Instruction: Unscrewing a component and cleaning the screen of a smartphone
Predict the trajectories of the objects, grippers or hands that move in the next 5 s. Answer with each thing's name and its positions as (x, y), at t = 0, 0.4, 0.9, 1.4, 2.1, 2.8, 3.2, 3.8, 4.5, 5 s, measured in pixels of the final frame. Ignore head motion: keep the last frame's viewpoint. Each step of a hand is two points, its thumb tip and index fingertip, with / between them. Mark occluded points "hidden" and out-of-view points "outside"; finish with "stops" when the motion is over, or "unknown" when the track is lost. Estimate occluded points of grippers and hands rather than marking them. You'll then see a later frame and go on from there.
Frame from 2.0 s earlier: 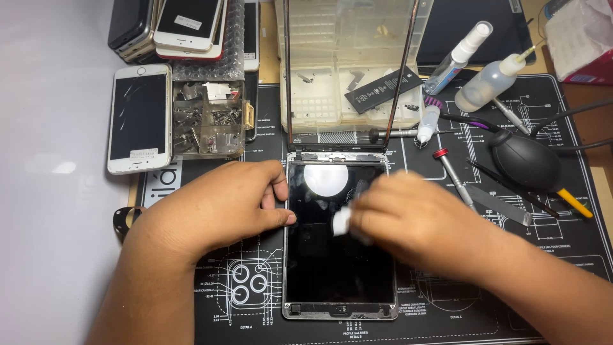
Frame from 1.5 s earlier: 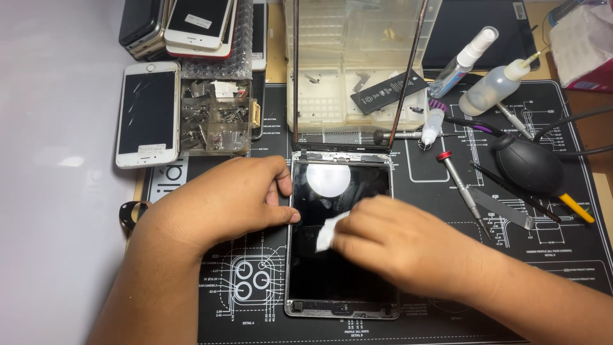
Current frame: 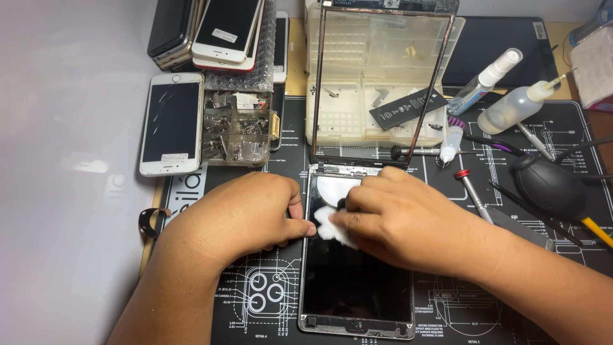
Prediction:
white cleaning wipe: (331, 226) (328, 212) (316, 210) (352, 201) (353, 212) (313, 275) (311, 255) (311, 254) (314, 243) (333, 235)
left hand: (310, 234)/(291, 230) (310, 233)/(293, 231) (308, 232)/(291, 230) (309, 232)/(290, 230) (309, 232)/(291, 231) (308, 231)/(293, 231) (296, 219)/(292, 228) stops
right hand: (347, 230)/(331, 212) (341, 225)/(330, 203) (335, 224)/(319, 200) (368, 214)/(357, 188) (376, 238)/(355, 199) (335, 284)/(317, 255) (324, 265)/(309, 241) (326, 255)/(304, 237) (333, 252)/(307, 231) (368, 252)/(334, 217)

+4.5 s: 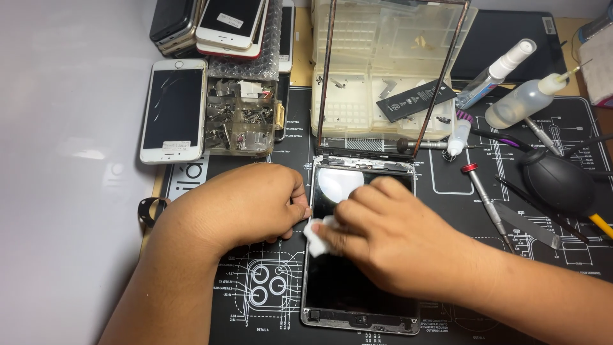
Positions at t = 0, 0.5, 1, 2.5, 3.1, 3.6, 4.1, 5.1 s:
white cleaning wipe: (320, 236) (338, 229) (331, 247) (350, 194) (321, 182) (319, 195) (321, 214) (374, 218)
right hand: (339, 246)/(313, 224) (373, 247)/(340, 211) (364, 262)/(333, 226) (379, 214)/(346, 183) (326, 219)/(321, 171) (320, 231)/(319, 181) (322, 248)/(325, 200) (393, 237)/(379, 200)

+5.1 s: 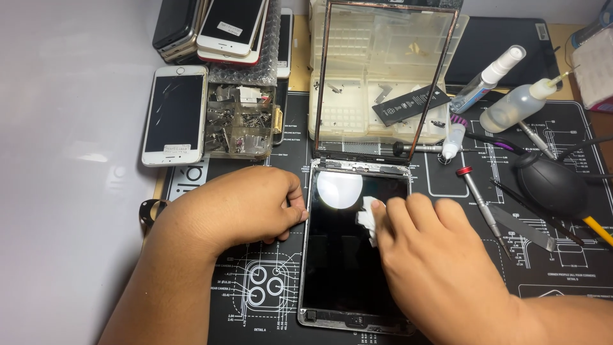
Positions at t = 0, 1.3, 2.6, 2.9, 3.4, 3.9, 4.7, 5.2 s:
white cleaning wipe: (370, 218) (327, 236) (328, 241) (334, 265) (318, 273) (315, 264) (345, 302) (339, 292)
right hand: (388, 237)/(375, 201) (359, 262)/(323, 227) (363, 273)/(324, 234) (357, 288)/(334, 249) (332, 289)/(317, 262) (339, 289)/(309, 254) (351, 303)/(359, 294) (361, 304)/(332, 278)

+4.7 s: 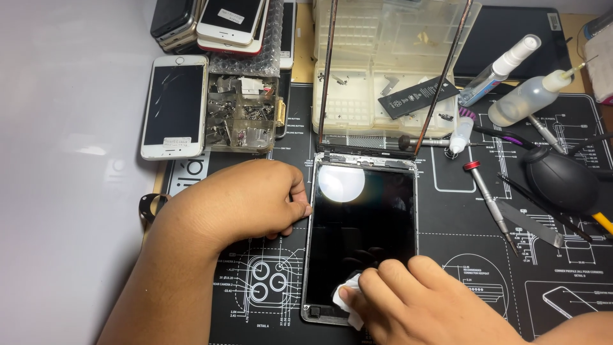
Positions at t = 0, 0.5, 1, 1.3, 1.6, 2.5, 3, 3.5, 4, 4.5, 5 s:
white cleaning wipe: (349, 299) (342, 289) (352, 284) (370, 285) (360, 267) (404, 259) (375, 295) (398, 290) (388, 297) (377, 285) (397, 281)
left hand: (296, 207)/(297, 221) (295, 208)/(294, 221) (296, 207)/(296, 221) (295, 207)/(295, 220) (297, 207)/(296, 221) (295, 207)/(297, 220) (308, 212)/(297, 220) (311, 223)/(300, 227) (308, 243)/(300, 218) stops
right hand: (354, 300)/(362, 291) (364, 302)/(335, 274) (368, 302)/(352, 265) (386, 297)/(369, 266) (387, 285)/(354, 249) (433, 281)/(422, 262) (387, 310)/(385, 299) (402, 311)/(418, 309) (387, 314)/(400, 306) (382, 298)/(397, 294) (394, 286)/(418, 284)

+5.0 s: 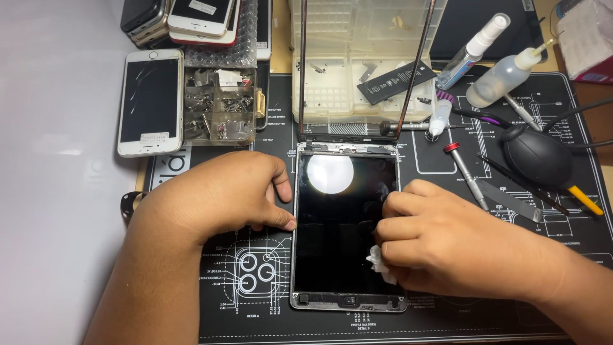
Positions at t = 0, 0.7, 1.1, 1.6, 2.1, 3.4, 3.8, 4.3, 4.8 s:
white cleaning wipe: (380, 264) (354, 269) (343, 269) (337, 267) (335, 265) (353, 257) (344, 270) (378, 229) (369, 281)
right hand: (378, 269)/(400, 265) (368, 285)/(352, 275) (357, 289)/(342, 280) (346, 288)/(338, 280) (343, 285)/(333, 276) (364, 273)/(348, 263) (356, 286)/(351, 279) (390, 243)/(375, 241) (376, 298)/(378, 291)

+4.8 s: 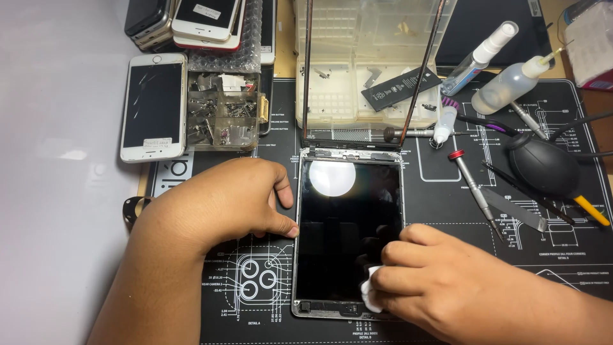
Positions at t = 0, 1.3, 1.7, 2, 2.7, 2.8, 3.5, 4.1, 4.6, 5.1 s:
white cleaning wipe: (372, 289) (368, 277) (371, 282) (369, 279) (383, 281) (380, 282) (370, 242) (378, 292) (369, 285) (366, 286)
right hand: (379, 306)/(380, 299) (377, 301)/(380, 293) (379, 303)/(379, 294) (379, 298)/(379, 292) (391, 305)/(386, 295) (389, 308)/(384, 298) (387, 261)/(368, 246) (382, 314)/(388, 305) (381, 307)/(381, 300) (376, 308)/(379, 302)

